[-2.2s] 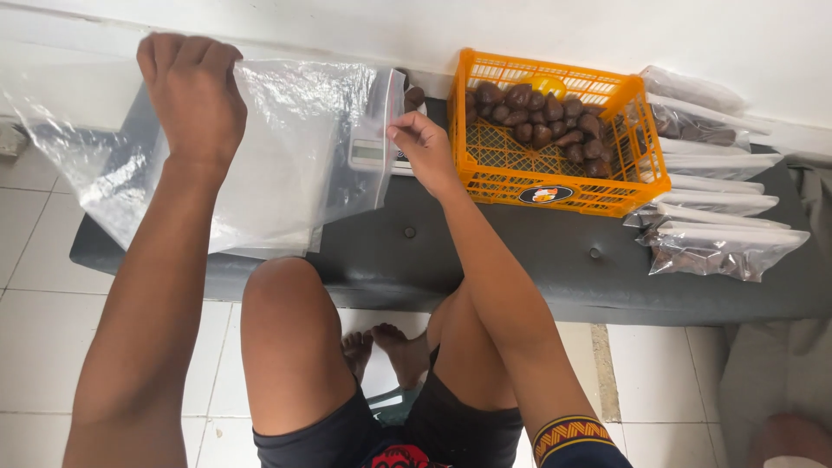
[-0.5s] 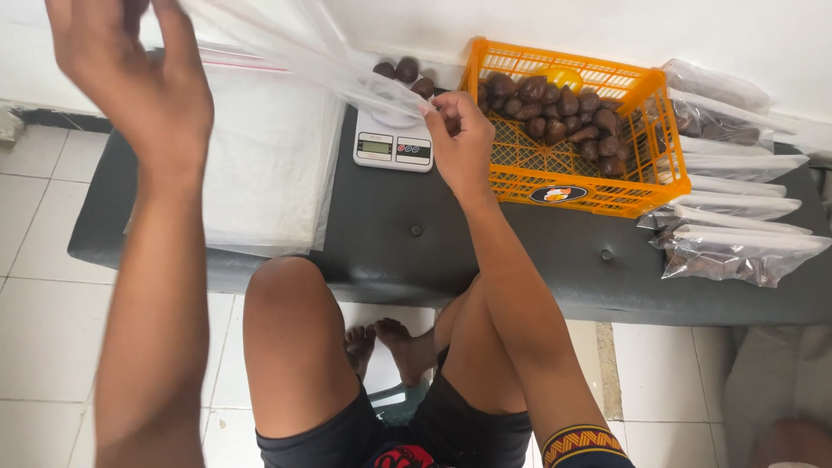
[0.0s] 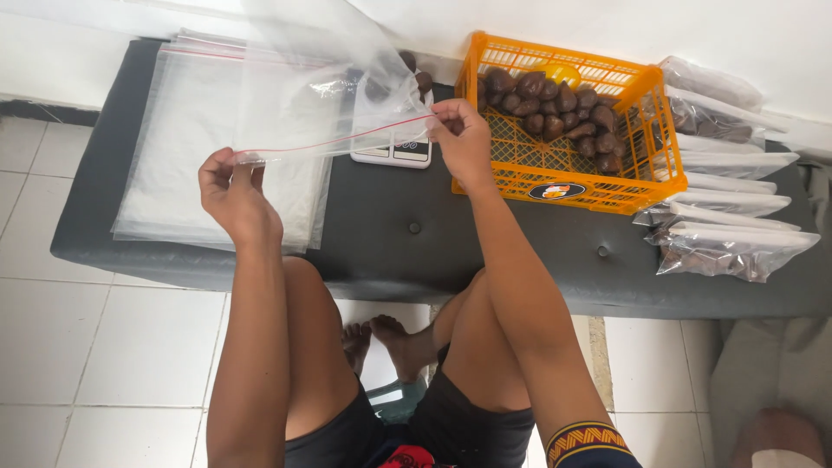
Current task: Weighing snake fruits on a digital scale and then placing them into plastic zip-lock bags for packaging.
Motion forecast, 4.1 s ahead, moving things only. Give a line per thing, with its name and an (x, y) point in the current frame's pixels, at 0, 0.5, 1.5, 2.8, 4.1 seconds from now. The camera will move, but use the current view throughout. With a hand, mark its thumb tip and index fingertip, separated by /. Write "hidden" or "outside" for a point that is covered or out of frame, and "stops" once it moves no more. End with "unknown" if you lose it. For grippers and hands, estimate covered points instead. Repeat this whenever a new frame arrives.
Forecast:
clear zip-lock bag: (325, 88) (363, 92) (383, 109) (394, 125) (390, 117)
left hand: (247, 164)/(232, 154) (281, 144)/(276, 139) (283, 159)/(281, 142) (303, 153)/(301, 164) (309, 155)/(307, 162)
right hand: (432, 124)/(431, 110) (464, 111)/(468, 99) (469, 120)/(467, 100) (486, 100)/(503, 129) (477, 93)/(474, 90)

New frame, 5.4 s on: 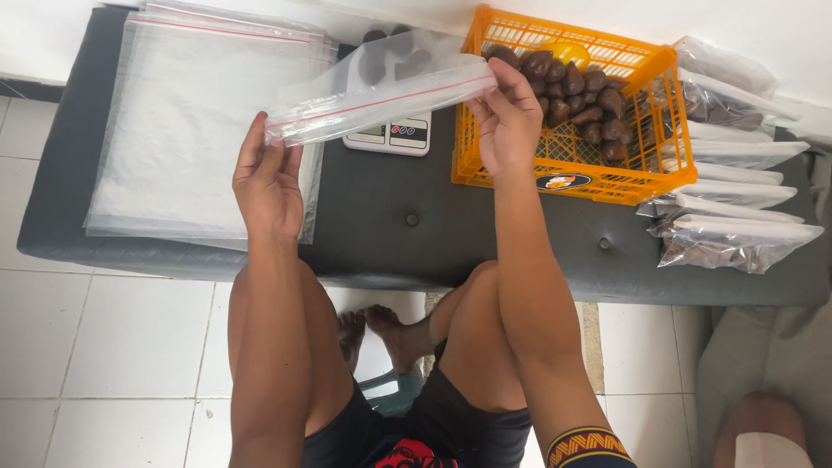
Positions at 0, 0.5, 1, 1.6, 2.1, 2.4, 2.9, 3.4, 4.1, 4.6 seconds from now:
clear zip-lock bag: (381, 94) (377, 115) (371, 128) (379, 114) (378, 117) (381, 117) (380, 118) (410, 109) (399, 111) (383, 128)
left hand: (278, 141)/(261, 117) (281, 135)/(281, 157) (254, 152)/(254, 162) (272, 138)/(271, 124) (274, 137)/(266, 118) (288, 149)/(286, 169) (293, 146)/(287, 142) (306, 147)/(310, 126) (297, 128)/(296, 125) (270, 137)/(265, 153)
right hand: (488, 86)/(492, 63) (471, 83)/(471, 71) (468, 89)/(480, 105) (491, 93)/(484, 74) (482, 94)/(492, 72) (484, 84)/(471, 102) (480, 110)/(482, 93) (513, 87)/(515, 70) (503, 90)/(498, 74) (501, 96)/(501, 112)

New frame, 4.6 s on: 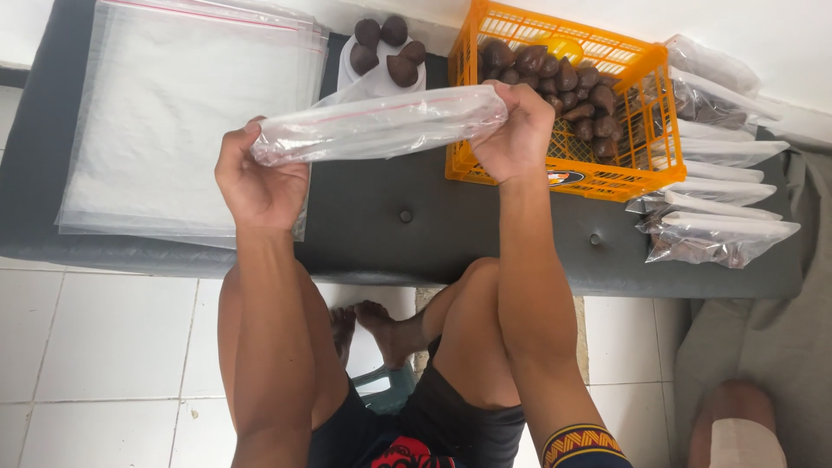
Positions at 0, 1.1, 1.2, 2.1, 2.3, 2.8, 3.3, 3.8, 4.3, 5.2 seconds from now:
clear zip-lock bag: (380, 122) (351, 102) (356, 104) (387, 109) (385, 115) (384, 110) (376, 87) (410, 93) (396, 110) (401, 103)
left hand: (260, 130)/(255, 147) (244, 134)/(239, 135) (250, 131)/(250, 118) (286, 128)/(291, 108) (290, 138)/(280, 157) (299, 141)/(280, 127) (259, 137)/(251, 110) (286, 164)/(312, 128) (356, 146)/(325, 135) (318, 142)/(288, 126)
right hand: (499, 91)/(500, 108) (473, 82)/(473, 76) (475, 90)/(469, 74) (483, 87)/(486, 68) (478, 81)/(466, 94) (493, 85)/(509, 102) (485, 96)/(481, 70) (514, 116)/(507, 80) (469, 116)/(468, 114) (508, 114)/(504, 93)

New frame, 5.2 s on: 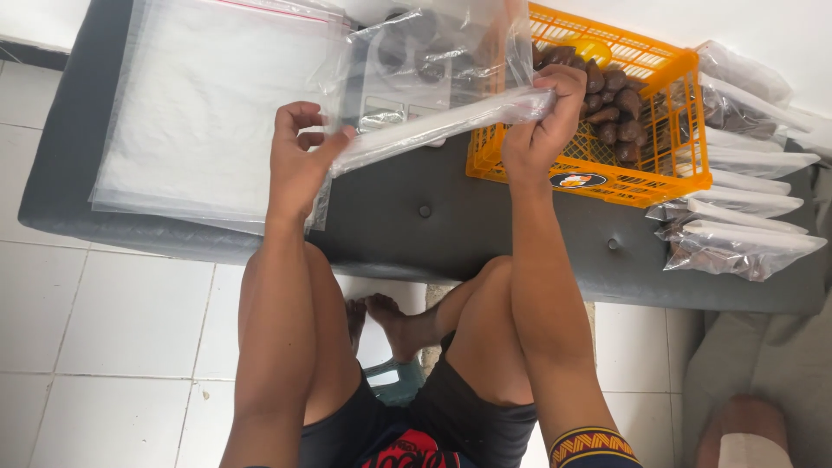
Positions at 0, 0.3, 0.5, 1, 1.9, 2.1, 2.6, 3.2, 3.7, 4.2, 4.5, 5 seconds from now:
clear zip-lock bag: (432, 94) (436, 92) (438, 90) (429, 82) (397, 68) (396, 71) (412, 100) (401, 110) (423, 136) (399, 169) (378, 168) (399, 188)
left hand: (348, 129)/(318, 113) (332, 141)/(331, 138) (318, 122)/(308, 121) (326, 123)/(323, 95) (294, 112)/(264, 83) (293, 117)/(263, 85) (315, 125)/(301, 142) (309, 115)/(305, 119) (364, 143)/(376, 135) (402, 184)/(397, 181) (391, 186)/(387, 187) (372, 198)/(368, 179)
right hand: (539, 110)/(536, 87) (544, 110)/(544, 90) (555, 105)/(551, 89) (537, 93)/(534, 77) (502, 89)/(526, 60) (514, 84)/(533, 68) (508, 77)/(499, 78) (506, 81)/(493, 84) (476, 96)/(479, 111) (456, 121)/(468, 117) (421, 175)/(412, 178) (435, 220)/(408, 156)

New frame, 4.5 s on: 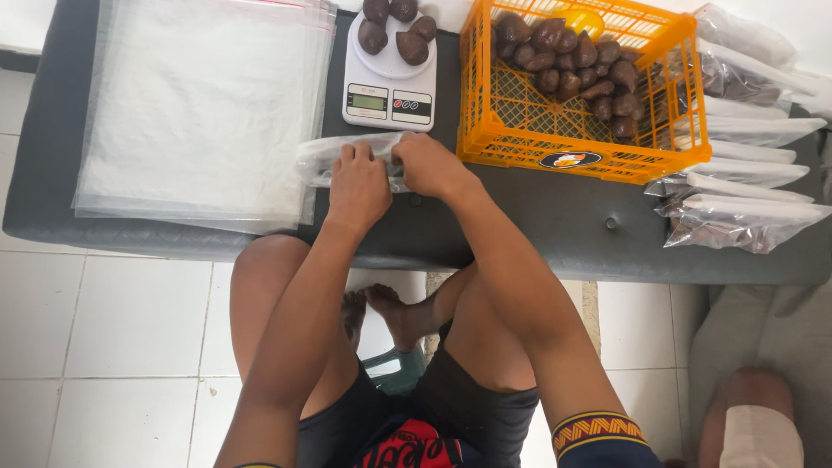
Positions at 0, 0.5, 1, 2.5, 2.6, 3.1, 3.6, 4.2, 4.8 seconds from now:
clear zip-lock bag: (364, 159) (387, 178) (392, 183) (393, 183) (390, 185) (393, 180) (397, 187) stops
brown snake fruit: (412, 48) (412, 48) (412, 48) (410, 116) (412, 155) (418, 163) stops
brown snake fruit: (373, 36) (373, 36) (373, 36) (373, 36) (373, 36) (373, 36) (373, 36) (373, 41) (408, 111)
left hand: (381, 177)/(376, 178) (361, 190)/(356, 170) (372, 202)/(363, 177) (369, 117)/(373, 109) (375, 136)/(376, 133) (368, 166)/(369, 163) (364, 116)/(374, 119) (355, 99)/(362, 93) (415, 131)/(399, 117)
right hand: (410, 163)/(401, 167) (426, 209)/(395, 144) (425, 221)/(407, 165) (423, 137)/(418, 112) (426, 175)/(420, 155) (425, 178)/(430, 169) (384, 76)/(395, 54) (373, 58)/(386, 38) (409, 140)/(417, 124)

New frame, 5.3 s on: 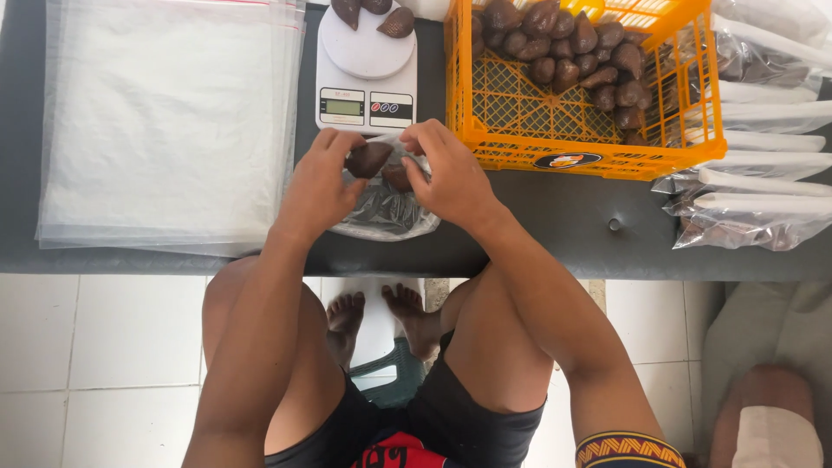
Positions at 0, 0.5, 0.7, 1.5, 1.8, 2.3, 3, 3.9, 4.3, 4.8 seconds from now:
clear zip-lock bag: (382, 198) (376, 194) (374, 190) (369, 189) (369, 189) (369, 189) (373, 172) (384, 189) stops
brown snake fruit: (398, 22) (398, 22) (398, 22) (390, 25) (392, 34) (356, 130) (327, 177) stops
brown snake fruit: (346, 9) (346, 9) (346, 9) (346, 9) (346, 9) (346, 9) (346, 9) (346, 9) (342, 14) (336, 96)
left hand: (362, 183)/(362, 143) (353, 190)/(357, 165) (352, 182)/(351, 162) (322, 106)/(314, 143) (326, 110)/(334, 115) (313, 128)/(308, 120) (303, 151)/(303, 140) (319, 106)/(326, 112) (313, 109)/(321, 106) (330, 114)/(319, 79)
right hand: (407, 161)/(403, 141) (406, 190)/(405, 163) (408, 189)/(407, 160) (395, 45)/(395, 1) (415, 59)/(400, 31) (358, 151)/(357, 120) (341, 192)/(333, 178) (357, 32)/outside (357, 31)/outside (348, 111)/(350, 40)

